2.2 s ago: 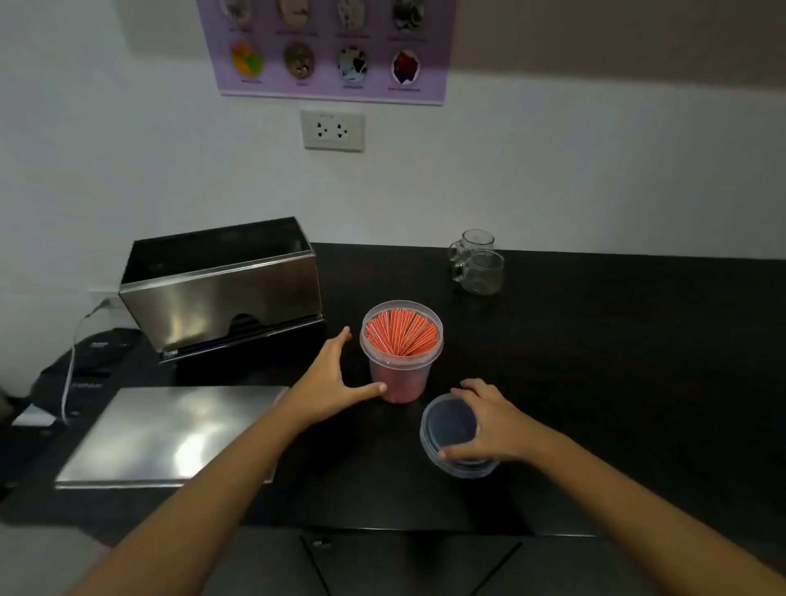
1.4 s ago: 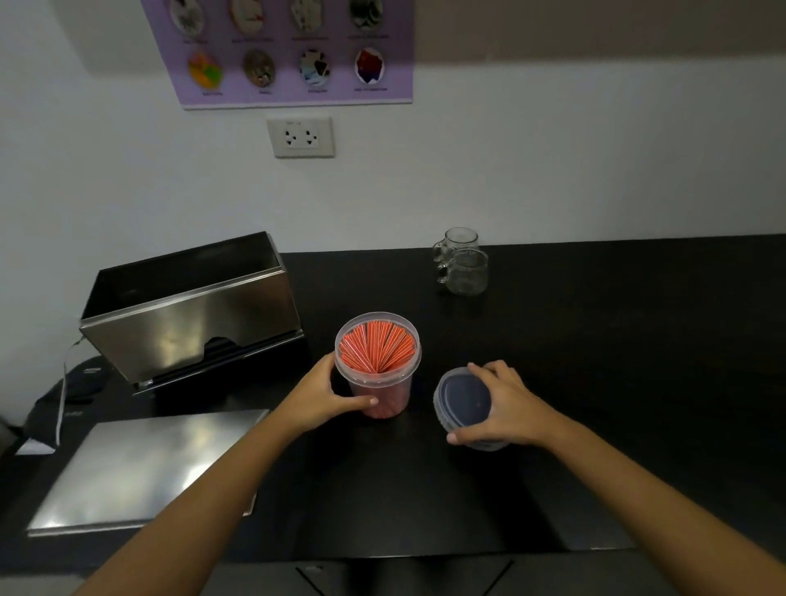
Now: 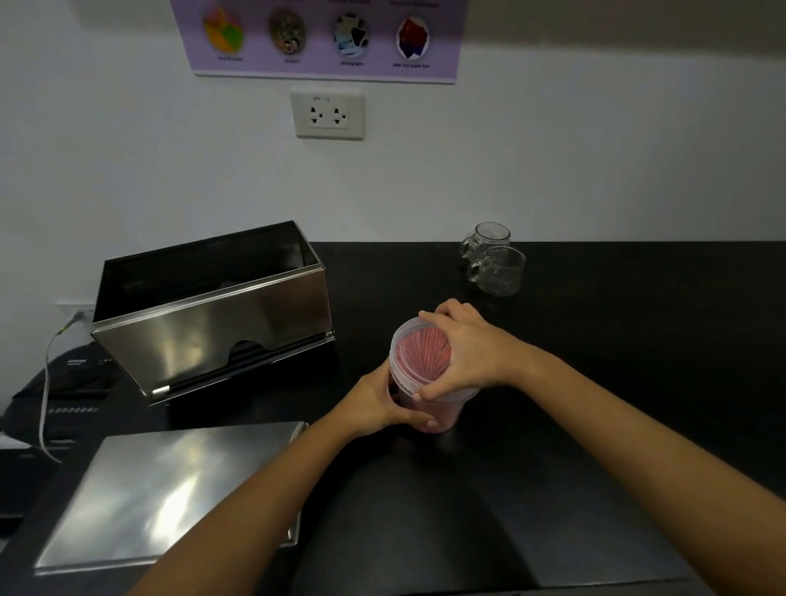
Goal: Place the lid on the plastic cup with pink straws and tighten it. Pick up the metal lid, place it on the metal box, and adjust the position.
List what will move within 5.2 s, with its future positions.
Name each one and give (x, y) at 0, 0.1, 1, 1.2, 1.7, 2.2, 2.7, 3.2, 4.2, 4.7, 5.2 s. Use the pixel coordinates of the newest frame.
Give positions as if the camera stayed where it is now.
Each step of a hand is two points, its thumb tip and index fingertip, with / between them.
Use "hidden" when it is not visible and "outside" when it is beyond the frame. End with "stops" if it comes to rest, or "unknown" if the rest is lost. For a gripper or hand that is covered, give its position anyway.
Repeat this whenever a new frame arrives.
rectangular metal lid: (174, 494) (174, 494) (174, 494) (174, 494) (174, 494) (174, 494) (174, 494) (174, 494) (174, 494) (174, 494) (191, 493)
left hand: (432, 423)/(420, 355) (432, 423)/(420, 355) (434, 421)/(419, 353) (434, 421)/(419, 352) (434, 422)/(419, 351) (434, 423)/(418, 351) (433, 422)/(420, 354) (436, 424)/(419, 356) (320, 438)/(309, 404) (144, 472)/(97, 446) (154, 457)/(101, 460)
right hand: (414, 397)/(413, 309) (410, 396)/(416, 309) (413, 385)/(432, 316) (413, 384)/(430, 311) (421, 387)/(425, 319) (448, 401)/(427, 309) (426, 399)/(432, 314) (421, 398)/(436, 312) (360, 363)/(358, 302) (293, 434)/(313, 382) (269, 457)/(303, 428)

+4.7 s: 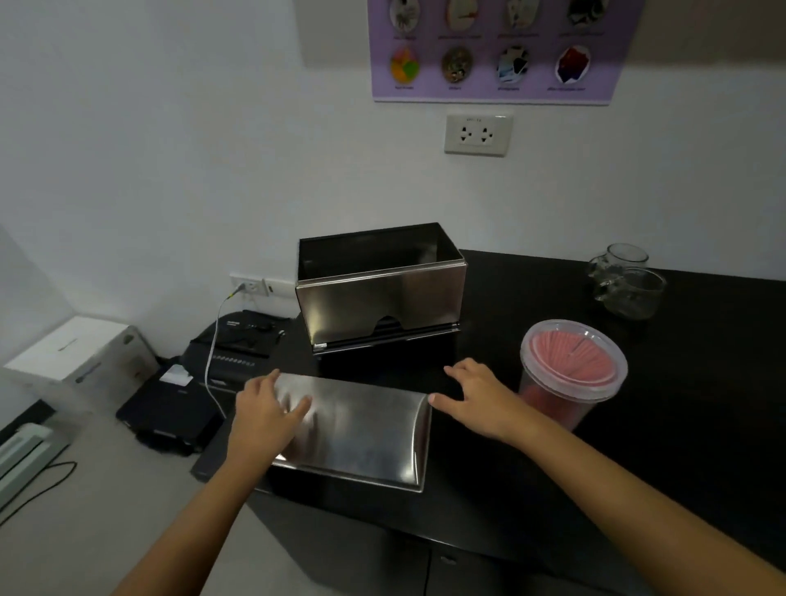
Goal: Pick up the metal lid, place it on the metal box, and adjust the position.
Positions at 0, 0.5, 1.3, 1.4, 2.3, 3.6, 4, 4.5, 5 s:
rectangular metal lid: (348, 429) (335, 423) (340, 416) (341, 411) (338, 331) (357, 227) (363, 234) (370, 236) (369, 239)
left hand: (307, 398)/(276, 372) (310, 391)/(270, 387) (321, 387)/(277, 380) (322, 386)/(281, 379) (300, 334)/(267, 306) (301, 226)/(290, 226) (314, 237)/(297, 251) (322, 236)/(305, 253) (324, 237)/(303, 250)
right hand: (426, 394)/(441, 359) (397, 413)/(421, 400) (400, 408)/(429, 392) (401, 406)/(428, 383) (425, 319)/(459, 278) (409, 204)/(421, 220) (415, 211)/(428, 224) (421, 213)/(435, 226) (422, 220)/(442, 246)

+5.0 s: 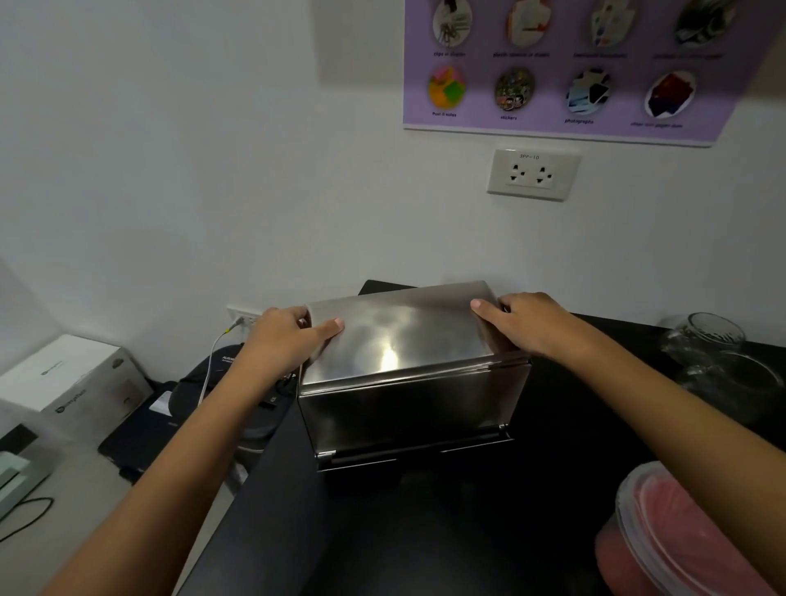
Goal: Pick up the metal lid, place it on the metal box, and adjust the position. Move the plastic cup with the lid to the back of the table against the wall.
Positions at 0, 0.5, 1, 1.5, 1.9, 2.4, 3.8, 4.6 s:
left hand: (340, 316)/(312, 340) (341, 316)/(312, 340) (326, 331)/(321, 324) (329, 344)/(310, 322) (334, 348)/(309, 323) (307, 320)/(315, 331) (336, 285)/(325, 272) (605, 453)/(607, 404)
right hand: (472, 297)/(494, 325) (473, 299)/(503, 332) (492, 310)/(484, 313) (504, 330)/(492, 320) (505, 329)/(491, 321) (490, 299)/(487, 312) (498, 283)/(499, 294) (769, 437)/(744, 411)

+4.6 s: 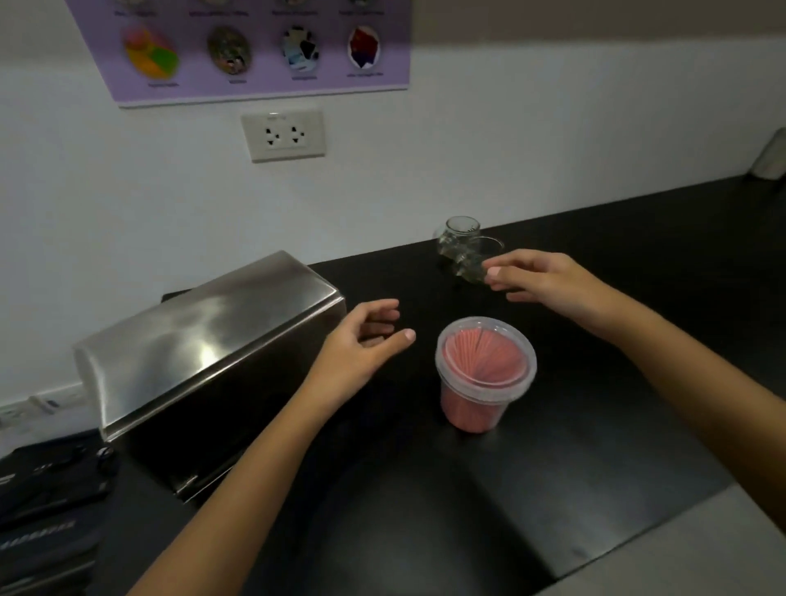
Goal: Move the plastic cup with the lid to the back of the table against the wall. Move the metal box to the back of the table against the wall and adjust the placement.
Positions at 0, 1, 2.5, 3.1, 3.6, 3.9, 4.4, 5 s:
clear plastic cup of pink straws: (480, 385) (472, 381) (415, 263) (415, 257) stops
round clear plastic lid: (486, 356) (467, 354) (413, 240) (413, 233) stops
left hand: (412, 333)/(402, 299) (476, 410)/(439, 358) (419, 275)/(390, 259) (418, 266)/(389, 252) (420, 264)/(391, 250) (420, 263)/(390, 250) (427, 280)/(389, 272) (422, 349)/(413, 331)
right hand: (486, 272)/(473, 264) (495, 403)/(471, 355) (427, 279)/(424, 256) (424, 269)/(423, 246) (424, 268)/(424, 244) (424, 267)/(423, 242) (443, 274)/(450, 253) (438, 303)/(433, 280)

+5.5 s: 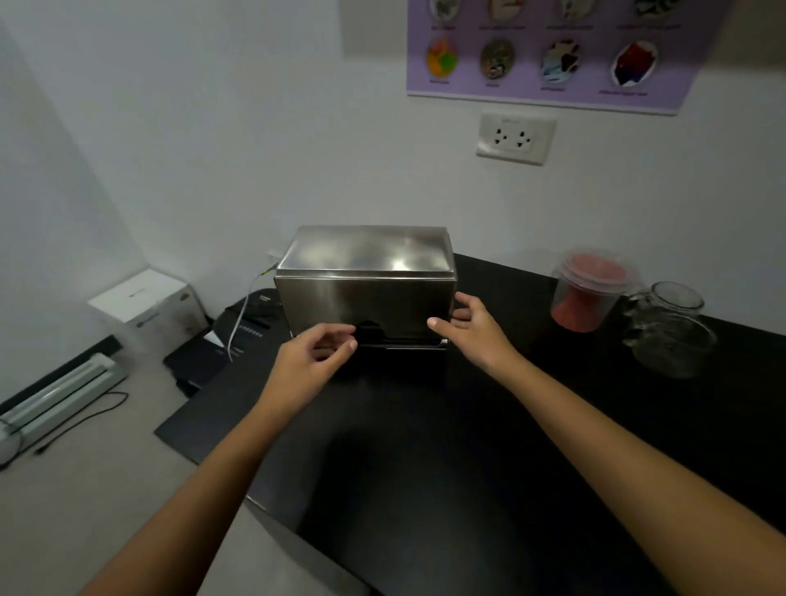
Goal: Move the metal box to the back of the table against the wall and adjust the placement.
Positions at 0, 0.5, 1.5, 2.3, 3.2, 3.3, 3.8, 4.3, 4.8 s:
rectangular metal lid: (367, 251) (372, 255) (432, 241) (464, 223) (468, 211) (469, 211) (466, 206) stops
stainless steel dispenser box: (367, 301) (369, 304) (418, 286) (450, 266) (456, 253) (456, 252) (455, 248) (449, 241) (449, 241)
left hand: (354, 346)/(357, 332) (322, 306)/(301, 273) (374, 271)/(373, 261) (411, 252)/(407, 242) (418, 239)/(417, 215) (419, 241)/(418, 216) (415, 236)/(412, 225) (438, 251)/(432, 241) (538, 292)/(532, 273)
right hand: (429, 319)/(456, 292) (420, 302)/(451, 277) (450, 299)/(482, 279) (483, 280)/(512, 269) (489, 269)/(517, 261) (488, 268)/(516, 260) (488, 262)/(519, 254) (552, 274)/(576, 267) (643, 293)/(661, 287)

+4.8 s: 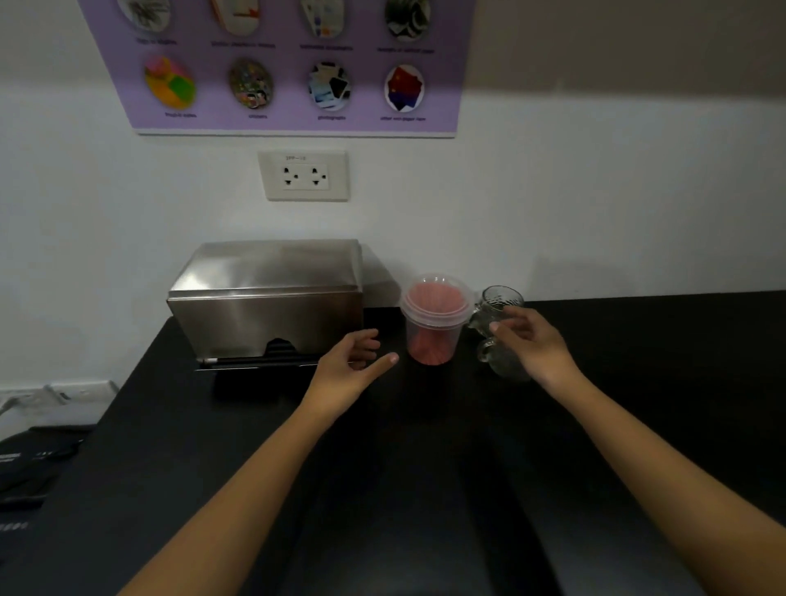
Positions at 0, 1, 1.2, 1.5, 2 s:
left hand: (395, 355)/(380, 330) (410, 301)/(410, 295) (409, 300)/(408, 298) (407, 299)/(406, 297) (404, 300)/(409, 307)
right hand: (489, 322)/(498, 306) (455, 300)/(452, 294) (453, 297)/(449, 290) (451, 295)/(449, 289) (454, 294)/(456, 291)

